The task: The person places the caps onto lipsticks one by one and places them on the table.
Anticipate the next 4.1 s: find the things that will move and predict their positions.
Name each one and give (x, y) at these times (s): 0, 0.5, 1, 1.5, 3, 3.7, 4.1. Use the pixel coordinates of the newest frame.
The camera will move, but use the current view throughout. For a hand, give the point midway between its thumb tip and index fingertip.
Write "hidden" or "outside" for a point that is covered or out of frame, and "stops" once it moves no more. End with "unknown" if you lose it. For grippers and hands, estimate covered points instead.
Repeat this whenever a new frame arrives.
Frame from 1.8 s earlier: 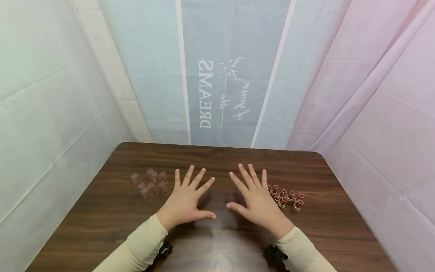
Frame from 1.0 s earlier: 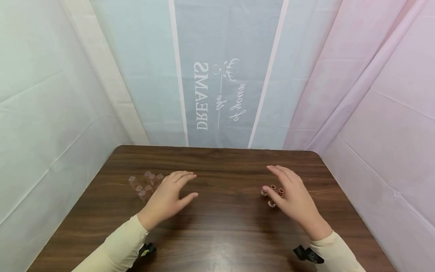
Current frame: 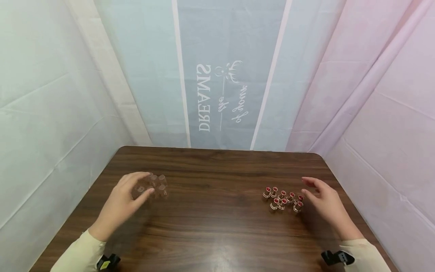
clear plastic lipstick cap: (136, 183) (136, 183) (136, 183) (136, 183) (134, 166) (181, 156) (201, 157)
red lipstick in gold tube: (299, 199) (299, 199) (299, 199) (299, 200) (286, 173) (237, 171) (223, 173)
left hand: (152, 185) (135, 184) (131, 180) (130, 179) (138, 166) (184, 152) (205, 153)
right hand: (308, 186) (306, 190) (303, 202) (301, 206) (291, 178) (242, 177) (227, 180)

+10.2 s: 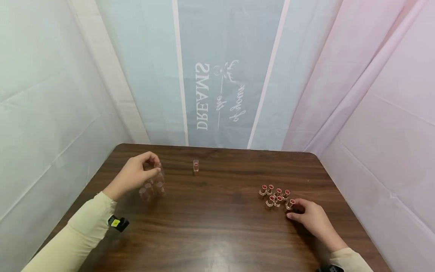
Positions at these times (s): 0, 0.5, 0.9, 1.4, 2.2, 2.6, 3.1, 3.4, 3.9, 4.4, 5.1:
clear plastic lipstick cap: (159, 169) (181, 167) (188, 171) (190, 176) (197, 174) (205, 176) (205, 180) (206, 181) (207, 178) (209, 170) (208, 160)
red lipstick in gold tube: (290, 205) (297, 198) (291, 166) (235, 168) (213, 187) (207, 189) (207, 189) (206, 187) (207, 184) (209, 176) (208, 166)
left hand: (160, 168) (183, 165) (189, 169) (193, 174) (200, 172) (207, 175) (208, 178) (209, 180) (209, 177) (209, 177) (191, 195)
right hand: (293, 213) (300, 204) (292, 176) (237, 175) (215, 194) (209, 195) (208, 194) (208, 191) (208, 187) (211, 180) (210, 168)

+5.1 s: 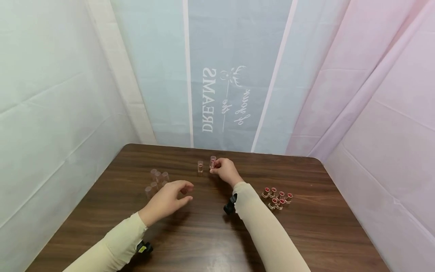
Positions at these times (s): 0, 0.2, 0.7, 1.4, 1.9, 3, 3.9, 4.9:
left hand: (196, 195) (192, 196) (191, 199) (189, 200) (186, 199) (173, 197) (151, 191) (150, 194)
right hand: (215, 170) (214, 172) (214, 173) (218, 168) (232, 162) (281, 185) (296, 194) (293, 204)

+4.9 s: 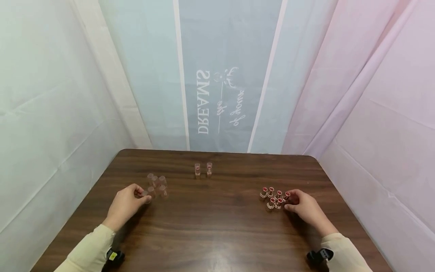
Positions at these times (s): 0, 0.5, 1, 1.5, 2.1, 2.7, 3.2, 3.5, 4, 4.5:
clear plastic lipstick cap: (147, 196) (148, 179) (187, 188) (197, 192) (197, 195) (198, 191) (207, 182) (217, 175) (223, 181) (224, 184)
red lipstick in gold tube: (286, 197) (286, 197) (286, 197) (291, 194) (260, 167) (225, 186) (220, 188) (221, 188) (223, 189) (224, 191)
left hand: (147, 198) (149, 177) (191, 189) (201, 193) (202, 196) (201, 192) (211, 180) (220, 176) (226, 181) (227, 185)
right hand: (291, 203) (290, 204) (290, 205) (295, 200) (262, 173) (228, 193) (224, 195) stops

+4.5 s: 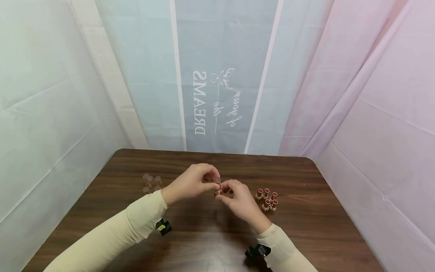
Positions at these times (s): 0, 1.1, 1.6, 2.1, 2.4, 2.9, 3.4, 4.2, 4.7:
clear plastic lipstick cap: (218, 185) (220, 180) (220, 179) (219, 162) (215, 165) stops
red lipstick in gold tube: (218, 192) (220, 188) (220, 186) (218, 167) (215, 171) stops
left hand: (221, 186) (196, 199) (193, 201) (188, 197) (185, 196) (178, 190) (180, 196) (182, 200) (183, 200)
right hand: (219, 196) (221, 194) (221, 190) (220, 173) (217, 174) (218, 176) (218, 176) (245, 162) (267, 179)

